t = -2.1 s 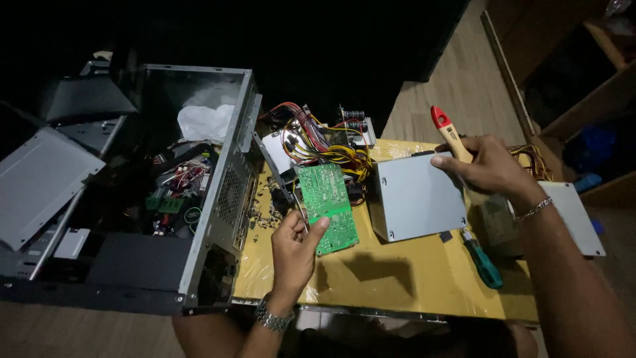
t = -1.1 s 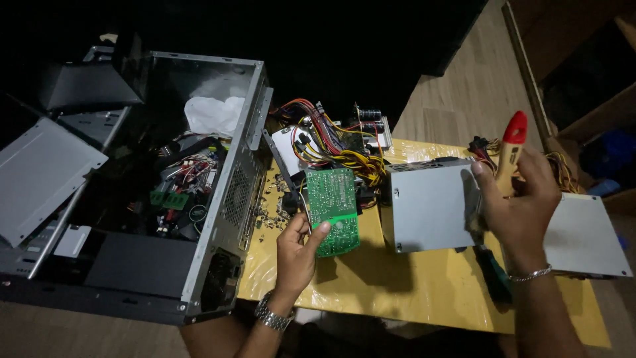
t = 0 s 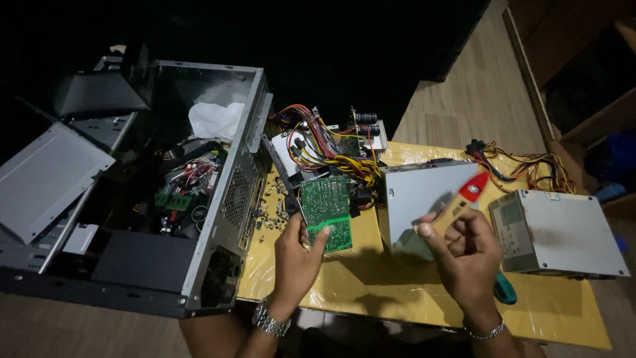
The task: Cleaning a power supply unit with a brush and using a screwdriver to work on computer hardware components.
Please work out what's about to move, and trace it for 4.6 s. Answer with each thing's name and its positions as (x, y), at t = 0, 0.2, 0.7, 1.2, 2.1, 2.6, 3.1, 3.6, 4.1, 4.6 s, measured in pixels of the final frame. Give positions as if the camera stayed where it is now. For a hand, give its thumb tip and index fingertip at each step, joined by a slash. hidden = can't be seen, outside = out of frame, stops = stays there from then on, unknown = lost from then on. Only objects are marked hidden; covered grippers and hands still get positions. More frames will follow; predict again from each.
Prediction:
wooden paintbrush with red tip: (447, 217) (429, 239) (384, 235) (357, 268) (367, 268) (360, 275) (369, 256) (370, 270) (365, 271) (372, 276)
flat green circuit board: (326, 214) (323, 213) (326, 214) (338, 192) (338, 190) (341, 190) (340, 190) (343, 191) (343, 193) (339, 195)
left hand: (327, 228)/(313, 237) (341, 241)/(297, 209) (290, 231)/(320, 181) (327, 223)/(347, 179) (328, 231)/(352, 182) (329, 243)/(355, 182) (336, 230)/(355, 180) (339, 230)/(358, 181) (329, 235)/(363, 185) (330, 242)/(358, 184)
right hand: (425, 229)/(438, 215) (405, 246)/(423, 233) (372, 242)/(373, 223) (351, 261)/(340, 238) (348, 262)/(347, 245) (342, 274)/(338, 255) (353, 248)/(352, 233) (353, 277)/(348, 254) (348, 281)/(344, 265) (349, 274)/(340, 260)

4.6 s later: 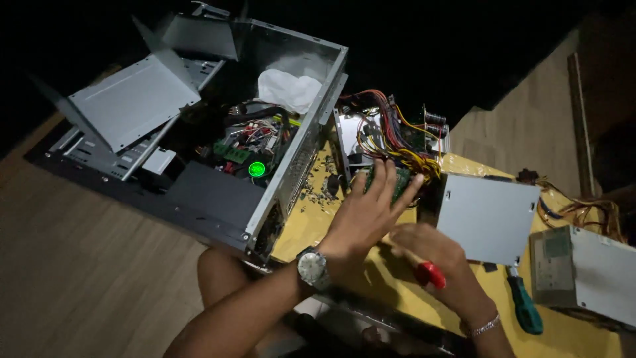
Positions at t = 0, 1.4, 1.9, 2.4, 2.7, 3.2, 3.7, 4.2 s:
wooden paintbrush with red tip: (417, 264) (389, 248) (401, 238) (564, 214) (542, 246) (575, 331) (604, 335) outside
flat green circuit board: (392, 185) (381, 195) (374, 195) (382, 195) stops
gray power supply with red fan: (485, 218) (485, 218) (485, 218) (482, 214) (487, 225) (481, 266) (467, 277) (463, 280)
left hand: (371, 227)/(420, 176) (352, 247)/(360, 193) (363, 235)/(354, 190) (431, 252)/(418, 218) (472, 259)/(450, 208) (452, 288)/(439, 247) (443, 301)/(439, 231) (456, 303)/(443, 237)
right hand: (394, 257)/(389, 242) (380, 254)/(377, 239) (398, 236)/(391, 226) (556, 199)/(552, 218) (537, 234)/(554, 204) (558, 323)/(550, 293) (592, 316)/(557, 284) (555, 335)/(550, 318)

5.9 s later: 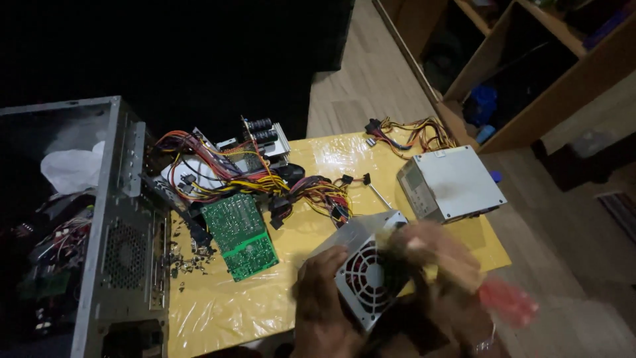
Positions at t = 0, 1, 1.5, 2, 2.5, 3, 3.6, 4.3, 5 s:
wooden paintbrush with red tip: (457, 268) (438, 320) (397, 323) (430, 263) (389, 347) (419, 271) (412, 271) (440, 273) (448, 250)
gray power supply with red fan: (363, 268) (373, 270) (374, 259) (360, 271) (350, 257) (347, 262) (359, 274) (345, 255) (326, 266)
left hand: (368, 293)/(343, 256) (374, 319)/(335, 257) (363, 305)/(335, 256) (371, 310)/(318, 251) (311, 306)/(306, 239) (362, 302)/(292, 238) (361, 301)/(325, 260) (348, 273)/(278, 228) (331, 298)/(258, 236)
right hand: (393, 275)/(397, 249) (380, 217)/(404, 204) (401, 342)/(383, 276) (388, 292)/(389, 258) (369, 325)/(350, 304) (398, 254)/(386, 239) (379, 259)/(372, 249) (405, 262)/(411, 245) (417, 264)/(442, 218)

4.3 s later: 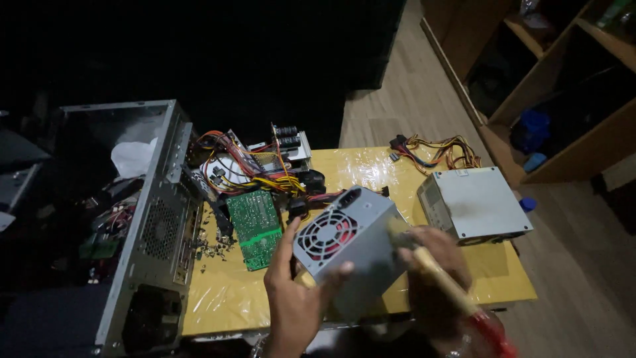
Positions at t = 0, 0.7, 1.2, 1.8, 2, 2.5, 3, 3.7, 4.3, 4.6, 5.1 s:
wooden paintbrush with red tip: (442, 278) (468, 262) (437, 226) (417, 196) (389, 251) (338, 223) (351, 221) (462, 248) (400, 328) (401, 220) (380, 237)
gray power supply with red fan: (350, 249) (329, 257) (358, 278) (346, 274) (337, 273) (338, 277) (338, 273) (337, 273) (349, 266) (341, 276) (324, 272)
left hand: (349, 264)/(293, 218) (330, 284)/(274, 223) (353, 313)/(326, 252) (311, 308)/(319, 287) (309, 318)/(311, 273) (351, 332)/(285, 259) (357, 333)/(289, 268) (359, 328)/(354, 291) (349, 301)/(319, 254) (337, 314)/(303, 258) (335, 322)/(263, 246)
right hand: (409, 264)/(416, 248) (427, 273)/(459, 231) (429, 254)/(434, 225) (412, 212)/(417, 195) (382, 279)/(379, 264) (346, 257)/(333, 248) (357, 255)/(345, 239) (422, 256)/(434, 242) (374, 304)/(357, 295) (401, 239)/(405, 249) (329, 171)/(329, 134)

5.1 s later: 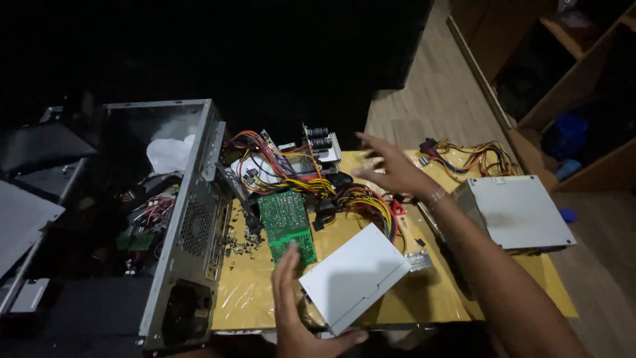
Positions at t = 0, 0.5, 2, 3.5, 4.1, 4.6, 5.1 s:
wooden paintbrush with red tip: (408, 239) (408, 239) (408, 239) (408, 239) (408, 239) (408, 239) (438, 256)
gray power supply with red fan: (354, 278) (357, 273) (357, 273) (357, 273) (357, 273) (355, 266) (373, 264)
opened power supply with circuit board and wires: (290, 164) (292, 165) (341, 163) (340, 172) stops
left hand: (366, 332)/(294, 250) (355, 324)/(316, 251) (345, 328)/(310, 236) (248, 193)/(244, 198) (348, 350)/(292, 259) (344, 306)/(301, 232) (384, 306)/(360, 231)
right hand: (357, 175)/(358, 137) (326, 173)/(316, 138) (383, 179)/(389, 142) (400, 177)/(408, 138) (431, 289)/(424, 246) (441, 305)/(430, 287) (439, 284)/(443, 267)

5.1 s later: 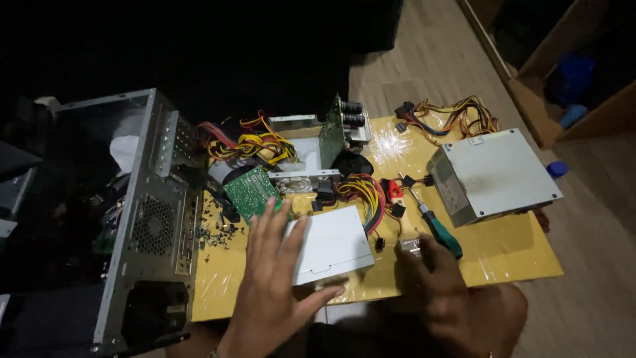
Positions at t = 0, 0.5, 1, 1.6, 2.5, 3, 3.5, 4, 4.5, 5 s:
wooden paintbrush with red tip: (406, 229) (478, 207) (493, 164) (489, 162) stops
gray power supply with red fan: (326, 247) (329, 242) (318, 250) (331, 289) (348, 271) (353, 263) (347, 246) (344, 239) (339, 234) (337, 230)
green-handled screwdriver: (431, 221) (431, 221) (431, 221) (431, 221) (431, 221) (431, 221) (429, 219) (486, 241) (453, 244) (431, 238)
left hand: (343, 287)/(306, 214) (336, 279)/(286, 220) (311, 291)/(261, 236) (309, 330)/(277, 267) (351, 320)/(372, 309) (353, 302)/(378, 297) (385, 289)/(378, 269) (391, 294)/(386, 258) (363, 275)/(383, 254) (357, 269)/(377, 251)
right hand: (416, 254)/(422, 236) (513, 271)/(509, 247) (505, 211)/(504, 195) (384, 263)/(380, 210) (443, 173)/(454, 142) (408, 183)/(408, 155) (430, 251)/(445, 236) (516, 254)/(530, 240) (485, 241)/(535, 202) (453, 241)/(502, 197)

